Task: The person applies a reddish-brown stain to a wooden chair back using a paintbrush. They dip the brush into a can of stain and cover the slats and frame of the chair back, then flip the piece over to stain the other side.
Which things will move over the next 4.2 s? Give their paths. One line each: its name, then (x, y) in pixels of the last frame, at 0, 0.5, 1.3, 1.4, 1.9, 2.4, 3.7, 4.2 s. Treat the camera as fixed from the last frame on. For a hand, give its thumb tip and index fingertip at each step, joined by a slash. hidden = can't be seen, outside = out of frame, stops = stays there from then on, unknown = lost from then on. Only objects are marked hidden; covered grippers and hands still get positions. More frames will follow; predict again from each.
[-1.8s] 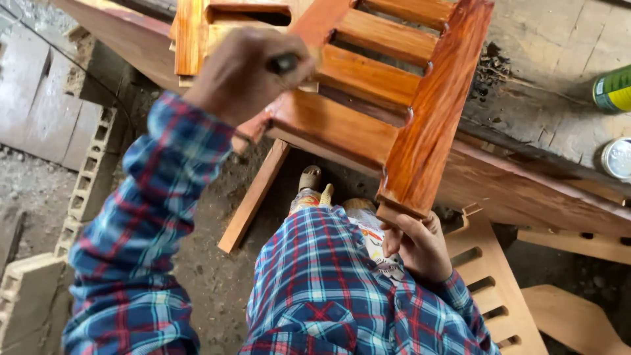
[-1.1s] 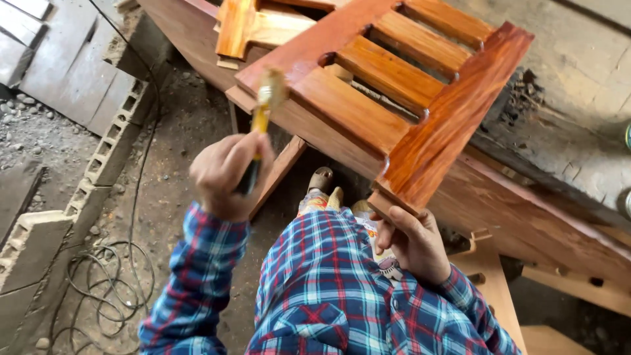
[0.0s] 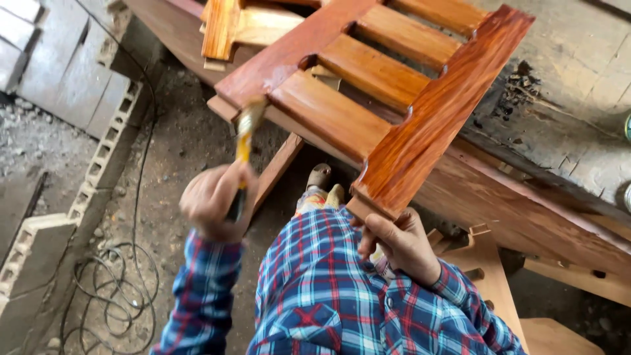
reddish-brown slatted chair back: (375, 71) (406, 87) (408, 84) (409, 87) (407, 91) (409, 87) (409, 91) (407, 99)
yellow and black paintbrush: (244, 152) (181, 164) (264, 182) (266, 182) (264, 187) (274, 166) (274, 172) (283, 165)
left hand: (243, 167)/(239, 171) (142, 137)/(159, 149) (288, 155)/(286, 165) (287, 155)/(285, 165) (284, 154)/(280, 169) (288, 151)/(274, 170) (284, 158)/(282, 182) (293, 150)/(291, 174)
right hand: (368, 214)/(363, 234) (410, 238)/(404, 252) (396, 232)/(396, 244) (394, 233)/(394, 244) (403, 237)/(393, 230) (444, 220)/(421, 221) (526, 15)/(521, 22) (517, 24)/(523, 31)

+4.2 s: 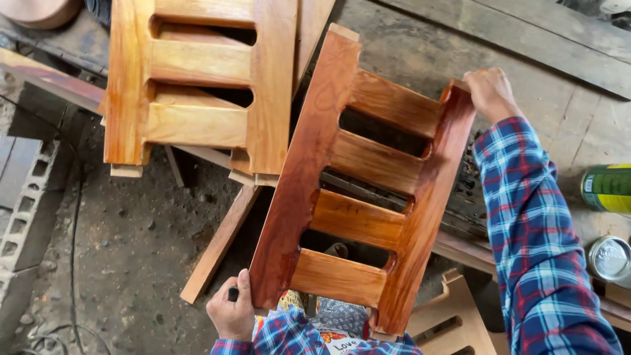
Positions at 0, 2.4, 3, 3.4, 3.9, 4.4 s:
reddish-brown slatted chair back: (367, 189) (232, 81) (231, 95) stops
yellow and black paintbrush: (233, 294) (113, 205) outside (119, 85) (269, 140) (81, 68)
left hand: (243, 273)/(244, 301) (124, 182)/(129, 203) outside (149, 66)/(127, 80) (293, 132)/(266, 143) (93, 34)/(92, 73)
right hand: (466, 85)/(473, 90) outside (417, 275)/(416, 266) (403, 313)/(409, 301) (383, 315)/(389, 303) (385, 310)/(390, 298)

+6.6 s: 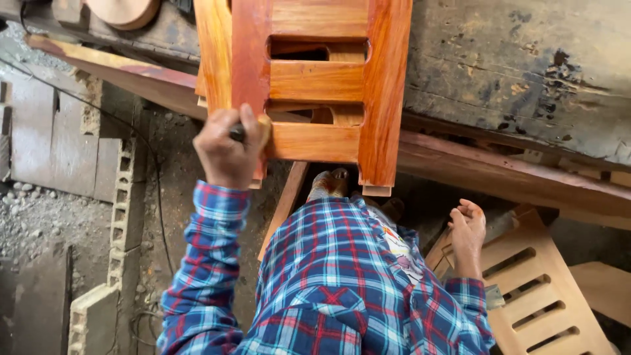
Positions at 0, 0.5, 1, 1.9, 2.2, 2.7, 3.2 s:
yellow and black paintbrush: (248, 132) (375, 149) (386, 92) (398, 8) outside (404, 76) outside
left hand: (246, 108)/(246, 133) (378, 125)/(370, 142) (400, 53)/(380, 79) outside outside (430, 65)/(415, 78) outside
right hand: (455, 212)/(462, 203) (455, 211)/(463, 204) (519, 198)/(520, 188) (489, 211)/(490, 201) (488, 220)/(486, 213) (479, 198)/(478, 192) (470, 220)/(471, 215)

